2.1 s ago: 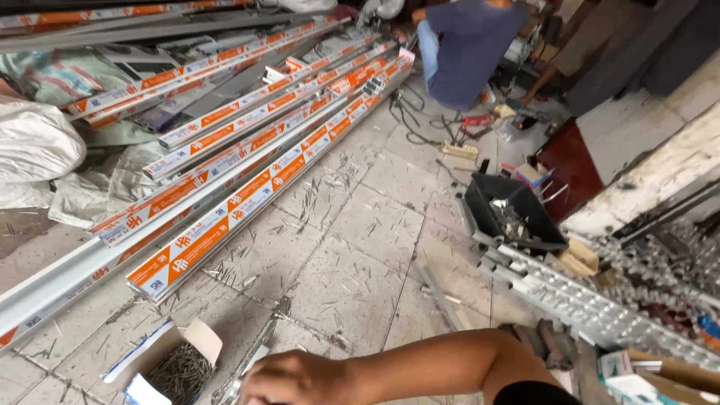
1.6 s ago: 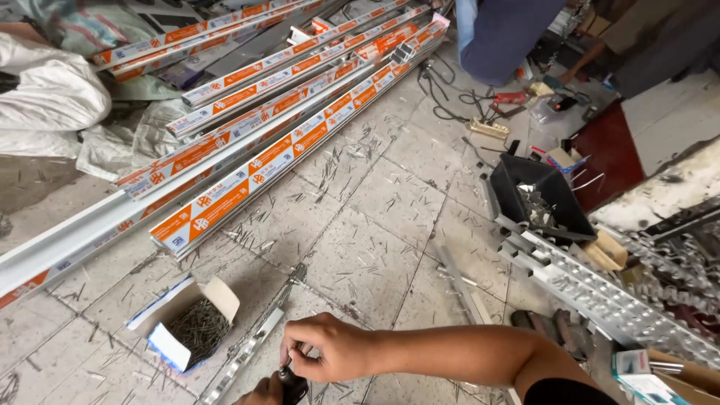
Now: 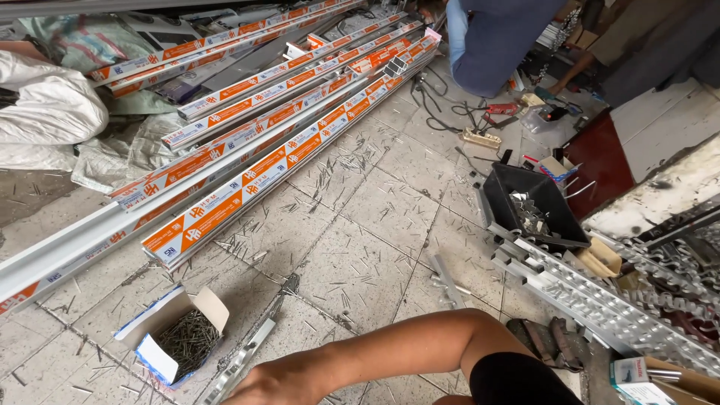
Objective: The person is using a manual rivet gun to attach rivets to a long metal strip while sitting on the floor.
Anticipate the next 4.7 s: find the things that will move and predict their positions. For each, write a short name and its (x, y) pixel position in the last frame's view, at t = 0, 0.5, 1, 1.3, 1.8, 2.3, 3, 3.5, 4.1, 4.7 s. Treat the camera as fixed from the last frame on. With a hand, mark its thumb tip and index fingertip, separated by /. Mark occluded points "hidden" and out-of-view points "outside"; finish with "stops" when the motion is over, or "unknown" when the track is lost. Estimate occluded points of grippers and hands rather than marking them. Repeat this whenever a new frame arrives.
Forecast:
black rivet gun with yellow grips: hidden hidden outside outside (226, 371) (246, 335) (285, 350) (279, 346) (294, 354) (293, 360)
long metal strip with wavy loops: (238, 362) (238, 362) (238, 362) (238, 362) (238, 362) (238, 362) outside outside outside outside
small silver rivet: hidden hidden hidden hidden (201, 393) (171, 326) hidden hidden hidden hidden
right hand: outside outside outside outside outside outside (297, 353)/(320, 368) (295, 348)/(326, 349) (327, 374)/(338, 363) (328, 381)/(336, 375)

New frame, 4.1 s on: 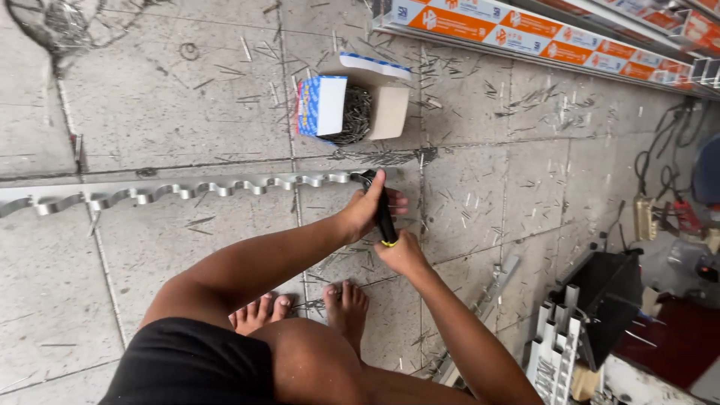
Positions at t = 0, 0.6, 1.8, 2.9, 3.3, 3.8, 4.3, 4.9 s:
black rivet gun with yellow grips: (382, 210) (383, 215) (383, 209) (286, 236) (297, 233) (304, 229) (306, 228) (323, 188)
long metal strip with wavy loops: (186, 189) (186, 195) (177, 212) (45, 173) stops
small silver rivet: hidden hidden hidden hidden (347, 82) (322, 186) (327, 189) hidden
left hand: (381, 168)/(399, 197) (376, 177)/(393, 211) (370, 170)/(393, 203) (269, 232)/(271, 219) (294, 217)/(280, 216) (282, 223)/(286, 219) (283, 227)/(292, 216) (310, 196)/(301, 179)
right hand: (378, 246)/(388, 248) (380, 253)/(389, 257) (374, 240)/(385, 249) (338, 104)/(339, 101) (344, 83)/(342, 77) (333, 167)/(329, 166) (334, 170)/(332, 168) (330, 235)/(330, 182)

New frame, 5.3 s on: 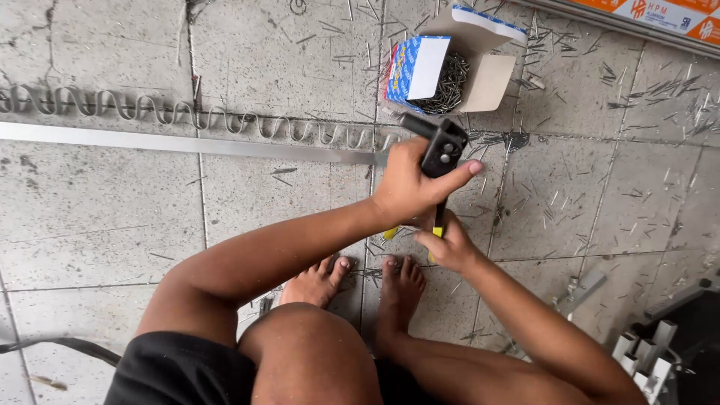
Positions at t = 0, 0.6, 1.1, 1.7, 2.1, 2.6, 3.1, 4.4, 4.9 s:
black rivet gun with yellow grips: (439, 180) (450, 215) (443, 214) (448, 206) (429, 233) (448, 229) (449, 215) (451, 233) (444, 239)
long metal strip with wavy loops: (208, 135) (233, 149) (236, 149) (260, 159) (277, 158) (286, 156) (193, 148) stops
left hand: (472, 166)/(436, 174) (369, 167)/(373, 147) (378, 173)/(377, 155) (375, 165)/(378, 164) (378, 170)/(381, 163) (385, 165)/(392, 165) (443, 222)/(426, 202) (454, 192)/(455, 220) (451, 194)/(456, 227)
right hand: (403, 228)/(419, 233) (453, 244)/(448, 250) (447, 239)/(438, 245) (458, 232)/(466, 245) (626, 192)/(703, 229) (444, 251)/(441, 266) (424, 245)/(429, 260) (452, 301)/(455, 290) (417, 293)/(435, 299)

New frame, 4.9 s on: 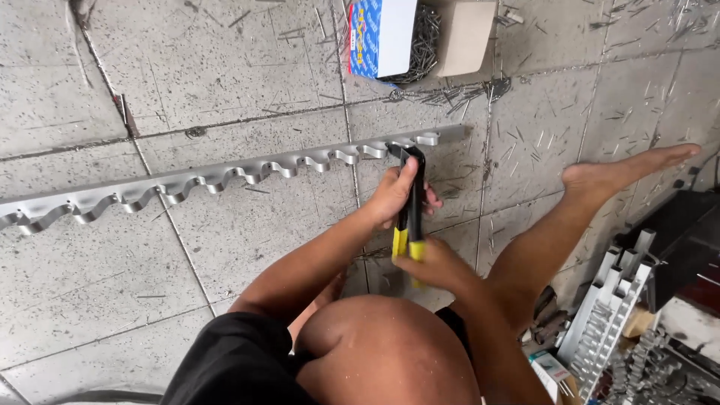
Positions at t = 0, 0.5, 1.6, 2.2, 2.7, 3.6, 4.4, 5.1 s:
black rivet gun with yellow grips: (413, 202) (414, 195) (325, 235) (331, 219) (343, 216) (392, 145) (360, 179) (367, 161)
long metal strip with wavy loops: (214, 174) (214, 174) (214, 174) (214, 174) (214, 174) (214, 174) (39, 165) (27, 161)
small silver rivet: hidden hidden hidden (375, 156) (391, 191) (315, 78) hidden hidden
left hand: (414, 155)/(424, 187) (413, 154)/(426, 186) (316, 253)/(314, 224) (329, 222)/(317, 213) (324, 220)/(329, 206) (429, 145)/(393, 141) (268, 155)/(282, 131) (277, 149)/(290, 123)
right hand: (393, 264)/(411, 264) (392, 234)/(402, 239) (343, 31)/(351, 8) (383, 140)/(378, 132) (396, 167)/(390, 165) (376, 220)/(371, 215) (375, 200)/(382, 218) (383, 195)/(403, 203)

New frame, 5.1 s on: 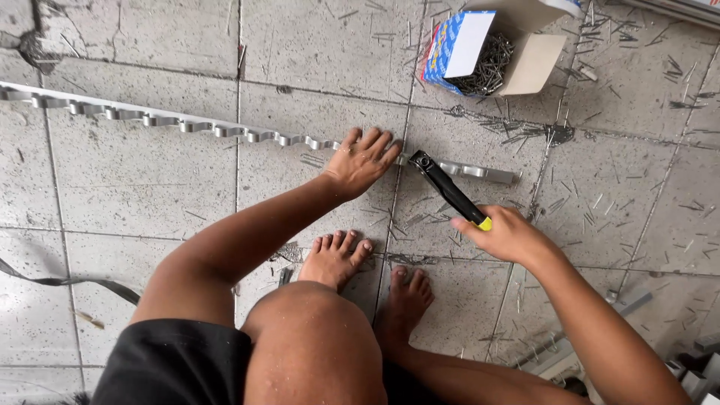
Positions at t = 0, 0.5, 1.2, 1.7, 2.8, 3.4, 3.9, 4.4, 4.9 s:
black rivet gun with yellow grips: (451, 192) (445, 218) (452, 226) (455, 230) (478, 232) (377, 249) (395, 239) (409, 241) (466, 196)
long metal strip with wavy loops: (225, 128) (287, 150) stops
small silver rivet: hidden hidden hidden hidden hidden hidden (473, 117) (445, 196) hidden
left hand: (376, 168)/(392, 148) (443, 167)/(444, 189) (418, 173)/(459, 209) (418, 173)/(456, 211) (476, 258)/(473, 222) (374, 258)/(375, 241) (381, 257)/(381, 229) (395, 256)/(395, 225) (429, 193)/(403, 156)
right hand: (461, 225)/(479, 240) (467, 280)/(480, 259) (451, 282)/(474, 274) (455, 279)/(472, 269) (503, 316)/(516, 327) (470, 61)/(463, 70) (472, 125)/(467, 124) (459, 196)/(447, 189) (482, 218)/(472, 238)

